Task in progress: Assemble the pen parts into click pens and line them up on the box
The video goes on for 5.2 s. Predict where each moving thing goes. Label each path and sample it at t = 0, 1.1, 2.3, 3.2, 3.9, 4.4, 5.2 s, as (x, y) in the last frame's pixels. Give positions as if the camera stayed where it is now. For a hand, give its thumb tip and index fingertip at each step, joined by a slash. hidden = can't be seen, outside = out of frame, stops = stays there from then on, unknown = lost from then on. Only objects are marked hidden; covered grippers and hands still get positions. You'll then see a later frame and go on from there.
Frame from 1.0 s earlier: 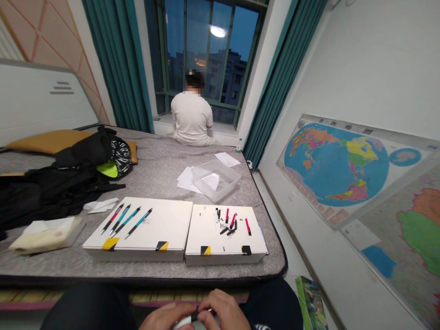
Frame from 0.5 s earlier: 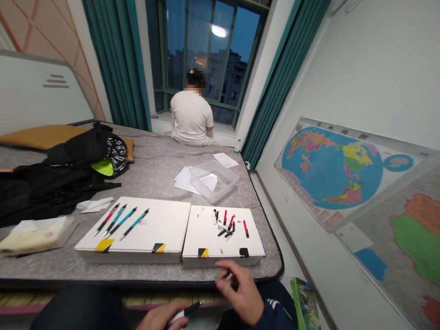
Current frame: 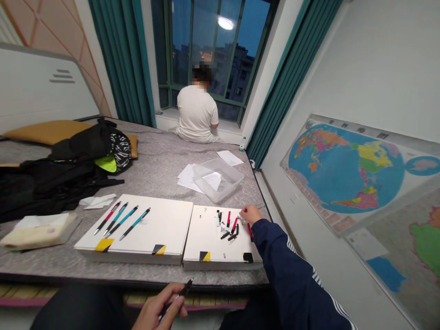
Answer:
white click pen with black grip: (179, 295) (182, 247) (178, 288) (186, 323) (187, 319) (197, 308) (188, 286)
left hand: (184, 297)/(188, 290) (183, 245)/(188, 252) (178, 293)/(185, 282) (192, 327)/(198, 316) (185, 329)/(191, 313) outside (198, 304)/(201, 301)
right hand: (239, 208)/(242, 212) (196, 221)/(196, 224) (194, 273)/(190, 278) (207, 306)/(209, 319) (203, 298)/(208, 319) (219, 250)/(220, 261) (222, 224)/(220, 222)

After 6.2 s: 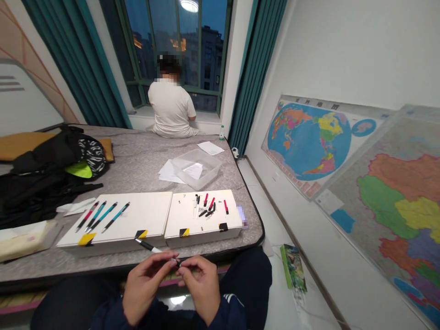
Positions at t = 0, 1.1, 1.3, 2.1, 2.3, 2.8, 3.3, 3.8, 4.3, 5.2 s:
white click pen with black grip: (157, 250) (144, 267) (145, 276) (159, 266) (160, 263) (161, 264) (146, 255) (154, 285) (167, 276) (107, 215)
left hand: (173, 263)/(172, 259) (165, 279)/(164, 274) (165, 291)/(165, 286) (173, 282)/(175, 279) (174, 275)/(176, 273) (166, 273)/(165, 260) (146, 271)/(148, 257) (150, 300)/(155, 288) (142, 314)/(146, 292) (113, 210)/(111, 208)
right hand: (179, 268)/(180, 267) (169, 289)/(173, 278) (177, 292)/(171, 295) (188, 275)/(180, 293) (184, 273)/(181, 283) (173, 284)/(172, 297) (162, 298)/(164, 311) (154, 286)/(161, 277) (178, 261)/(183, 265) (187, 273)/(188, 269)

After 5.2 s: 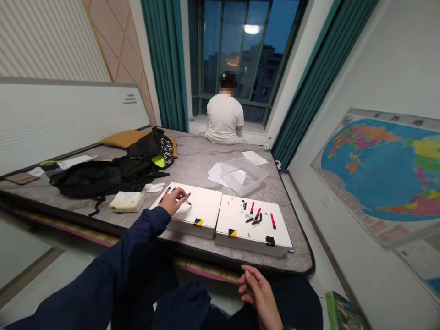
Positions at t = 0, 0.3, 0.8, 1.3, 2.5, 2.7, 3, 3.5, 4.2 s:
white pen barrel with black clip: (243, 205) (243, 205) (243, 205) (243, 205) (243, 205) (243, 207) (243, 208) (207, 243) (205, 257)
left hand: (189, 197)/(187, 195) (194, 185)/(193, 183) (201, 193)/(201, 189) (195, 229)/(198, 220) (181, 243)/(187, 242) (179, 244)/(185, 243) (176, 241)/(181, 240) (196, 248)/(202, 250) (202, 253)/(204, 253)
right hand: (246, 272)/(241, 268) (238, 276)/(232, 276) (243, 271)/(238, 274) (253, 220)/(253, 221) (247, 200)/(250, 201) (246, 202)/(249, 203) (245, 204)/(248, 204) (211, 248)/(210, 248) (260, 218)/(260, 222)

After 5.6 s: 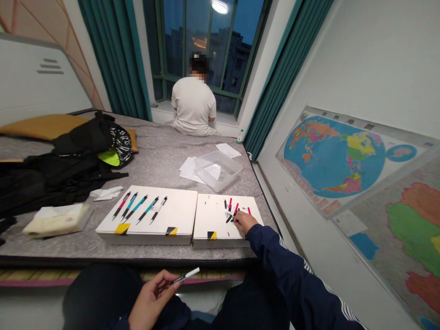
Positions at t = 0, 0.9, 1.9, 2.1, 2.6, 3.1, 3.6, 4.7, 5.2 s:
white pen barrel with black clip: (187, 275) (190, 275) (189, 279) (189, 279) (190, 280) (189, 281) (197, 278) (203, 297) (176, 306)
left hand: (182, 284)/(178, 286) (184, 282)/(179, 285) (182, 286)/(178, 287) (182, 286)/(179, 287) (182, 286)/(178, 287) (182, 288)/(178, 287) (192, 287)/(194, 279) (202, 317)/(207, 294) (185, 328)/(182, 322)
right hand: (236, 223)/(234, 224) (237, 221)/(235, 223) (236, 221)/(235, 224) (236, 222)/(234, 224) (236, 222)/(235, 222) (237, 223)/(240, 221) (267, 257)/(267, 261) (224, 224)/(225, 225) unknown

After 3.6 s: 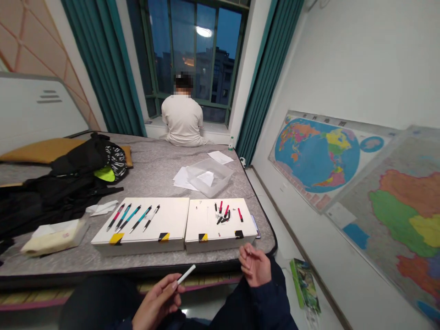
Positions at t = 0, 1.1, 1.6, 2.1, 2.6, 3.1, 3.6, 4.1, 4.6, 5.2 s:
white pen barrel with black clip: (185, 275) (188, 288) (163, 300) (150, 296) (166, 300) (177, 316) (175, 313) (174, 314) (171, 318) (166, 321)
thin white ink refill: hidden (215, 223) (212, 225) (209, 228) (200, 290) (203, 314) (191, 308) (193, 315) (192, 316) outside
left hand: (179, 281)/(183, 277) (186, 303)/(192, 286) (171, 318)/(169, 312) (168, 301)/(167, 302) (180, 315)/(187, 306) (201, 304)/(205, 301) (197, 299)/(197, 308) (201, 306)/(202, 311) (201, 308)/(203, 316) (198, 313)/(199, 314)
right hand: (248, 248)/(250, 253) (212, 224)/(214, 226) unknown

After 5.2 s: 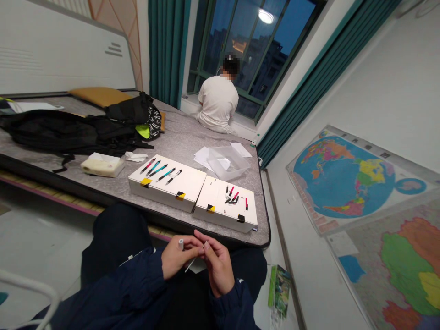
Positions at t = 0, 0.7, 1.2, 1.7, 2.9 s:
white pen barrel with black clip: (181, 245) (190, 239) (189, 249) (185, 247) (199, 251)
thin white ink refill: (192, 261) (223, 235) (221, 241) (216, 245) (210, 246)
left hand: (206, 250)/(204, 252) (201, 246)/(202, 238) (198, 246)/(207, 250) (194, 244)/(204, 247) (208, 254)/(213, 255)
right hand: (206, 243)/(199, 234) (238, 225)/(235, 223) (238, 230)/(234, 228) (232, 233)/(228, 230) (220, 236)/(216, 235)

